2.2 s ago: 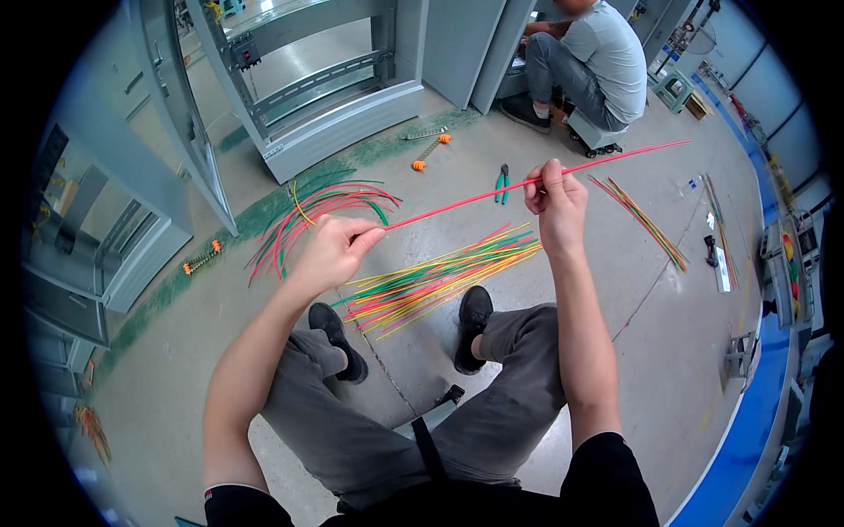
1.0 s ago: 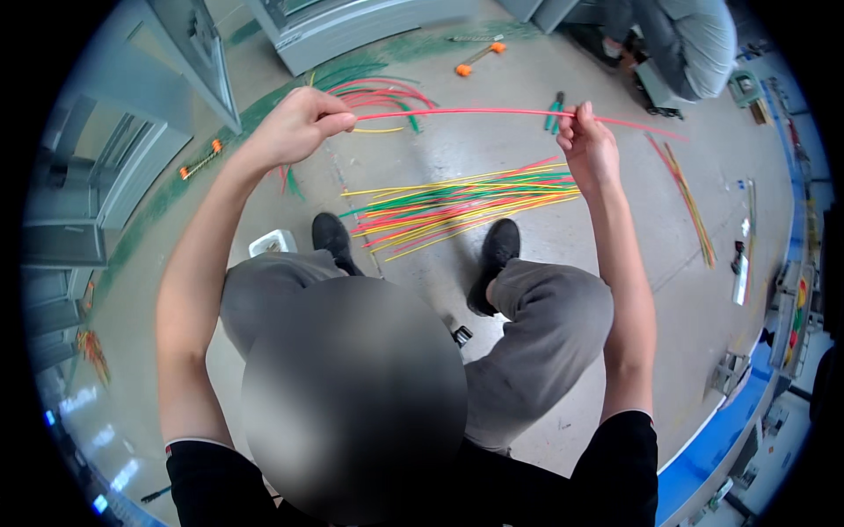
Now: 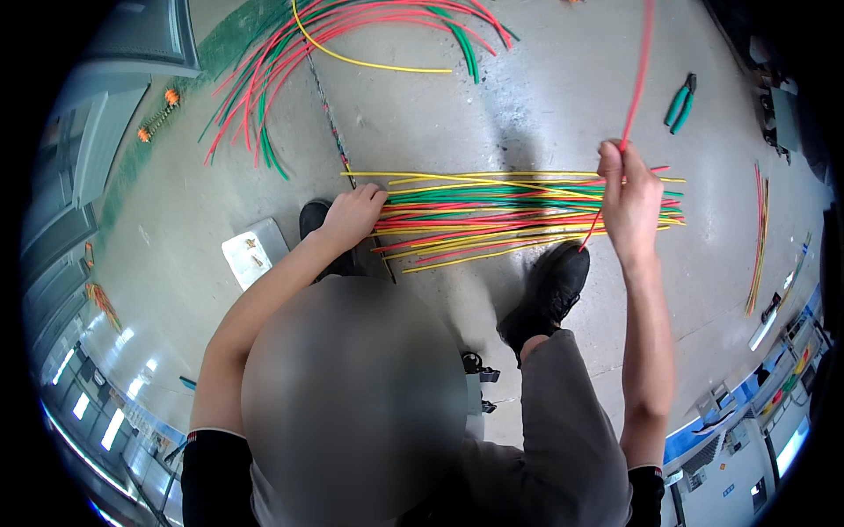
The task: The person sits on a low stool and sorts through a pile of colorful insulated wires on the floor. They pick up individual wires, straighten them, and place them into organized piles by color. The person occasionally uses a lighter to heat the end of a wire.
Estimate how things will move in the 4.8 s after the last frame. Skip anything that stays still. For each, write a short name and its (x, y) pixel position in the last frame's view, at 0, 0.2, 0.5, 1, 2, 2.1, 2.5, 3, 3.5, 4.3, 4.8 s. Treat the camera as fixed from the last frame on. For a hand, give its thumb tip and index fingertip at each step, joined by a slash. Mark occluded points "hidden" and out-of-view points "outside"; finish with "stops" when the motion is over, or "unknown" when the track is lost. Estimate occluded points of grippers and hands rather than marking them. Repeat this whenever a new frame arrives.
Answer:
red insulated wire: (634, 99) (514, 109) (467, 188) (468, 213) (491, 209) (493, 202) hidden hidden hidden hidden hidden
straight green wire: hidden hidden hidden hidden hidden hidden (500, 196) (727, 233) (573, 211) (477, 136) (505, 189)
straight yellow wire: hidden hidden hidden hidden hidden hidden hidden hidden (546, 239) (684, 191) (496, 156)
left hand: (379, 207)/(380, 199) (382, 211)/(381, 204) (384, 210)/(382, 203) (367, 228)/(369, 216) (361, 203)/(366, 197) (364, 205)/(369, 202) (383, 211)/(386, 205) (410, 232)/(407, 225) (416, 263)/(417, 257) (439, 159)/(425, 144) (455, 201)/(462, 193)
right hand: (606, 145)/(608, 150) (536, 146)/(541, 141) (501, 203)/(506, 200) (509, 224)/(501, 209) (526, 217)/(521, 204) (526, 211)/(519, 198) (531, 205)/(525, 197) (754, 219)/(744, 206) (616, 224)/(608, 220) (629, 216)/(615, 220) (576, 220)/(563, 222)

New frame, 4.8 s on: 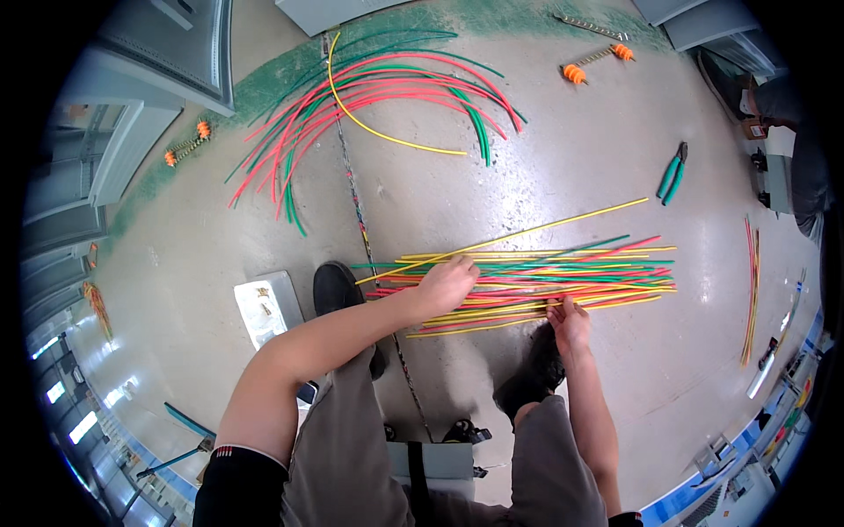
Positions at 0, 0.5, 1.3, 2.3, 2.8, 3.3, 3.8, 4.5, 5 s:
straight green wire: (508, 266) (519, 253) hidden hidden hidden hidden hidden hidden hidden
yellow insulated wire: (367, 129) (369, 157) hidden hidden hidden hidden hidden hidden hidden
left hand: (461, 275)/(467, 268) (411, 171)/(411, 164) unknown
right hand: (571, 294)/(559, 297) (550, 268)/(550, 254) unknown

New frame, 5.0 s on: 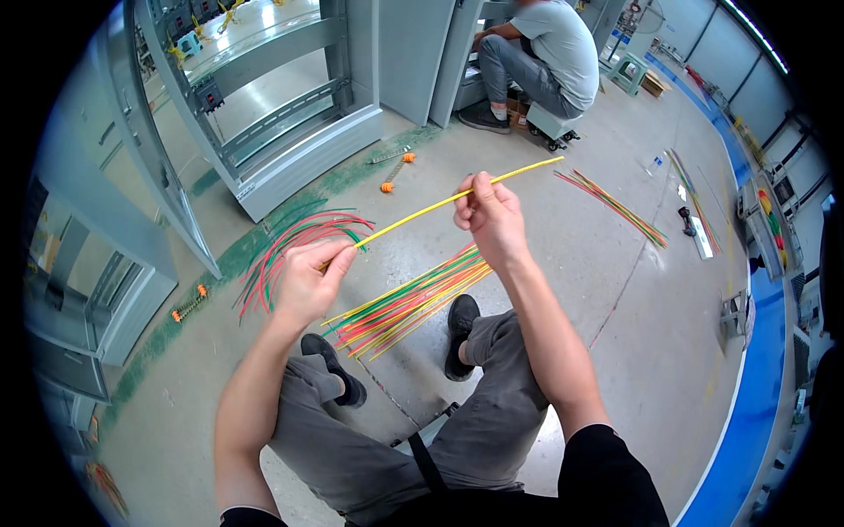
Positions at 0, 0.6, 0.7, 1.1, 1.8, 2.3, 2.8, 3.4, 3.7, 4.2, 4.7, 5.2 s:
yellow insulated wire: (415, 216) (453, 206) (448, 205) (470, 197) (495, 185) (404, 201) (402, 209) (419, 213) (419, 205) (412, 211) (419, 202) (402, 255)
left hand: (353, 251)/(352, 248) (363, 258)/(362, 255) (364, 256)/(363, 253) (376, 257)/(377, 256) (366, 259)/(366, 263) (336, 229)/(336, 222) (325, 240)/(323, 236) (320, 248)/(317, 245) (317, 244)/(314, 240) (320, 248)/(311, 262) (334, 242)/(336, 250) (345, 302)/(346, 303)
right hand: (478, 177)/(458, 193) (483, 179)/(464, 197) (481, 177)/(461, 196) (472, 180)/(454, 202) (490, 175)/(470, 195) (483, 172)/(456, 185) (514, 165)/(492, 181) (533, 166)/(517, 179) (529, 164)/(511, 175) (530, 158)/(516, 169) (507, 158)/(492, 168) (474, 175)/(469, 180)

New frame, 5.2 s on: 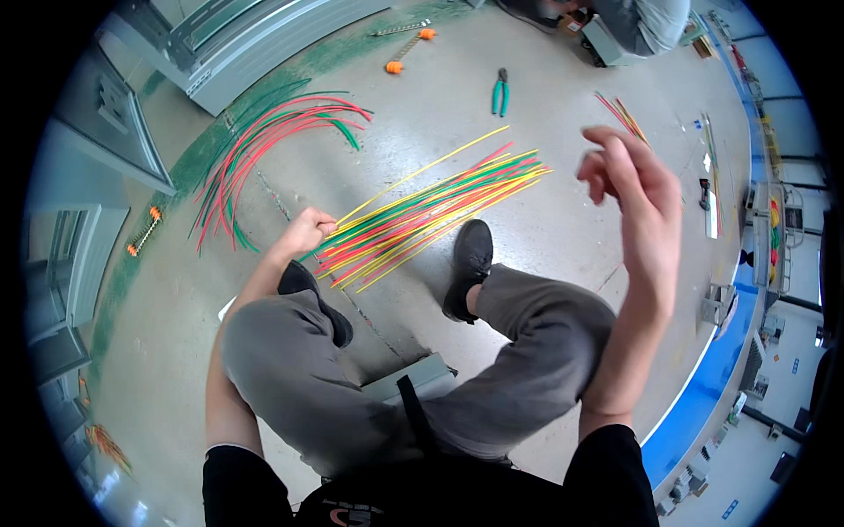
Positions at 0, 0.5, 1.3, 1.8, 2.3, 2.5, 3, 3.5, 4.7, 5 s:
yellow insulated wire: (415, 173) (388, 195) (393, 206) stops
small bunch of red wires: hidden hidden (251, 76) (428, 265) (509, 207) (463, 291) (418, 287) (412, 264) (465, 240) (523, 200)
left hand: (330, 225)/(332, 225) (334, 236)/(335, 236) (201, 178)/(215, 187) (341, 378)/(303, 393) (457, 265)/(417, 293) (427, 296)/(388, 320) (433, 285)/(423, 283) (418, 273)/(403, 264) (391, 296)/(389, 282) (400, 260)/(391, 244)
right hand: (613, 143)/(588, 134) (583, 149)/(560, 143) (506, 178)/(496, 177) (645, 122)/(573, 104) (527, 216)/(476, 243) (669, 160)/(637, 175) (595, 184)/(553, 209) (596, 181)/(553, 186) (644, 165)/(599, 183) (588, 172)/(547, 182)

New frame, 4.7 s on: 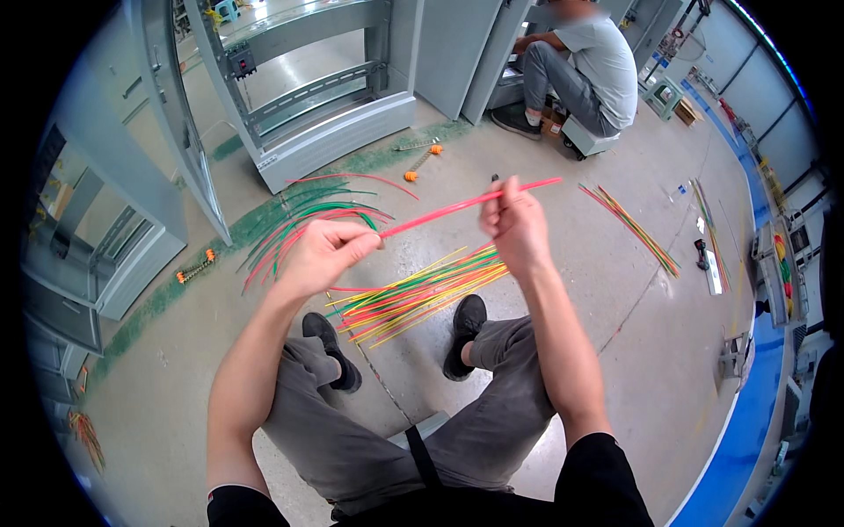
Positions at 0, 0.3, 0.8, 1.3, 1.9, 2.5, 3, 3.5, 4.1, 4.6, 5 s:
small bunch of red wires: (415, 221) (451, 211) (450, 217) (474, 204) (509, 203) (495, 199) (503, 201) (500, 214) (508, 216) (441, 226) (437, 289)
left hand: (378, 241)/(380, 247) (388, 243)/(386, 240) (387, 245)/(386, 248) (371, 241)/(368, 240) (369, 247)/(368, 246) (364, 238)/(365, 239) (344, 239)/(346, 239) (333, 261)/(332, 268) (318, 262)/(315, 265) (312, 266)/(314, 265) (344, 326)/(345, 323)
right hand: (514, 178)/(489, 194) (479, 188)/(466, 204) (507, 184)/(489, 199) (520, 182)/(504, 192) (543, 182)/(522, 193) (546, 174)/(526, 186) (568, 178)/(553, 190) (571, 189)/(556, 200) (568, 194)/(555, 206) (521, 198)/(515, 210) (480, 266)/(477, 273)

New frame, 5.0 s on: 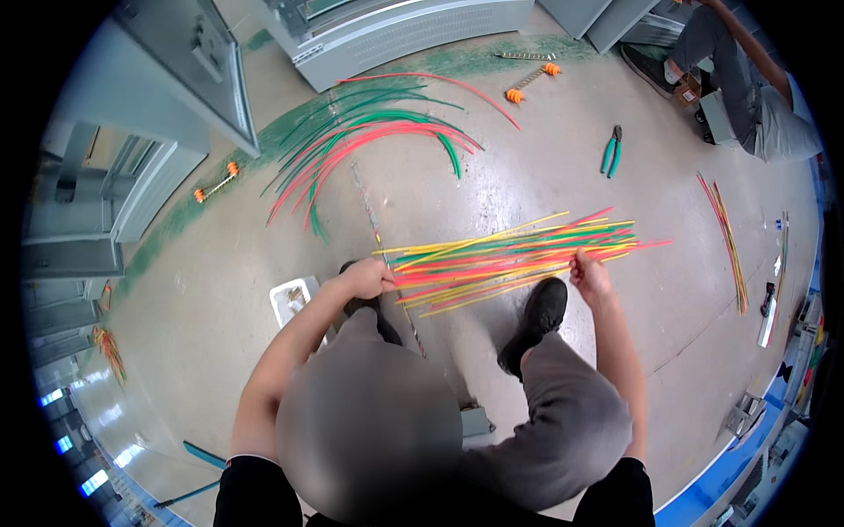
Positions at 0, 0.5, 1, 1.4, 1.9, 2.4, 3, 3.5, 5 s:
red insulated wire: (439, 78) (439, 78) (428, 87) (444, 130) (498, 234) (578, 317) (515, 316) (502, 288) (630, 331)
bundle of curved red and green wires: (346, 133) (346, 133) (370, 131) (374, 156) (347, 180) stops
left hand: (390, 289)/(392, 283) (408, 97)/(409, 89) (350, 104)/(354, 99) (368, 145)/(373, 139) (396, 234)/(366, 261) (563, 366)/(543, 345) (536, 342)/(529, 319) (499, 321)/(496, 299) (482, 370)/(478, 352)
right hand: (579, 248)/(573, 257) (559, 269)/(552, 278) (562, 304)/(557, 308) (550, 289)/(545, 294) (673, 199)/(630, 189) (733, 313)/(673, 325) (704, 296)/(656, 301) (734, 276)/(695, 279) (764, 303)/(727, 311)

